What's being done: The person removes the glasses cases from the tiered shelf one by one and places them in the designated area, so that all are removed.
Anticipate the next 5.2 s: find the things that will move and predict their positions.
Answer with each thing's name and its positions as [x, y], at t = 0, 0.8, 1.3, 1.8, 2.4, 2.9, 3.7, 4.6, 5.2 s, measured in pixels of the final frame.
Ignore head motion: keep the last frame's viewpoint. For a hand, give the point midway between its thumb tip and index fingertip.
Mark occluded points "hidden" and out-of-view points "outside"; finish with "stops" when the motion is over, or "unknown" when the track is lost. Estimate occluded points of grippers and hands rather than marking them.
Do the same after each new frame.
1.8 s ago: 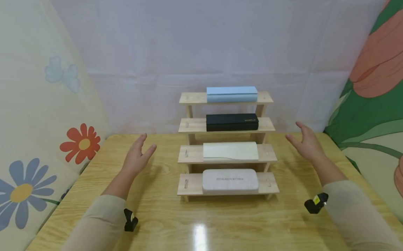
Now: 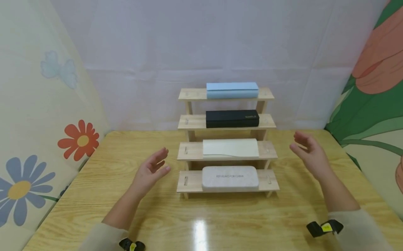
left hand: [157, 157] [165, 174] [168, 179] [168, 181] stops
right hand: [279, 137] [271, 149] [264, 158] [256, 165] [248, 170] [241, 173] [231, 173] [222, 177] [222, 177]

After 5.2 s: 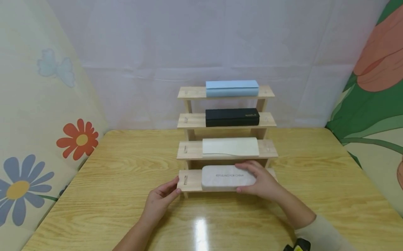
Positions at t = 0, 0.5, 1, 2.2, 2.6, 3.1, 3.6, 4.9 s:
light gray rounded glasses case with lettering: [230, 177] [231, 178] [235, 175] [269, 146] [281, 139] [298, 134] [309, 134] [313, 150]
right hand: [222, 176] [224, 177] [229, 174] [262, 145] [276, 139] [292, 134] [303, 133] [307, 150]

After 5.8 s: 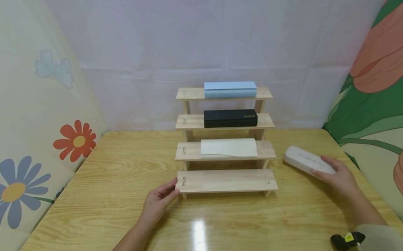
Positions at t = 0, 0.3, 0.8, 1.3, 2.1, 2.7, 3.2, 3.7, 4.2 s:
light gray rounded glasses case with lettering: [310, 162] [308, 164] [306, 164] [306, 164] [305, 161] [307, 160] [307, 156] [306, 153] [304, 147]
right hand: [302, 161] [301, 162] [299, 162] [299, 164] [299, 161] [304, 163] [308, 159] [309, 154] [306, 148]

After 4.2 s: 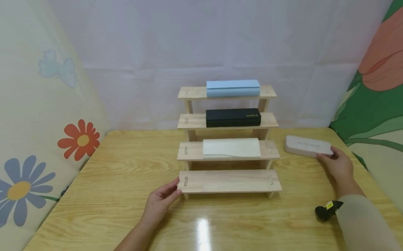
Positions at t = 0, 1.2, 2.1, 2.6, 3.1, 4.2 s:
right hand: [312, 148] [316, 147] [309, 142] [302, 140] [292, 138] [270, 139]

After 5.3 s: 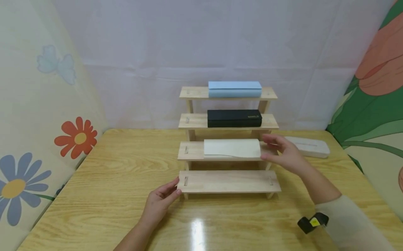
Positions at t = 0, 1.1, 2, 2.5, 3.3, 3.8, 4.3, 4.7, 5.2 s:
cream white glasses case with flap: [232, 149] [232, 149] [232, 149] [232, 149] [237, 148] [243, 146] [253, 142] [260, 139] [272, 135]
right hand: [247, 145] [229, 147] [223, 149] [223, 149] [229, 148] [236, 145] [246, 142] [253, 140] [265, 136]

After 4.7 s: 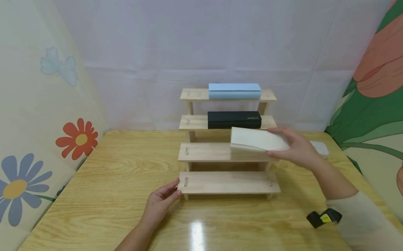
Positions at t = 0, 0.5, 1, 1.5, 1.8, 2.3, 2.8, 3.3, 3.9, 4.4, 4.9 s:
cream white glasses case with flap: [260, 140] [272, 136] [285, 133] [299, 131] [307, 132] [318, 136] [320, 144] [316, 153] [311, 160] [307, 165] [307, 167]
right hand: [253, 141] [265, 137] [279, 134] [292, 133] [300, 134] [310, 137] [312, 145] [308, 154] [302, 161] [299, 166] [297, 167]

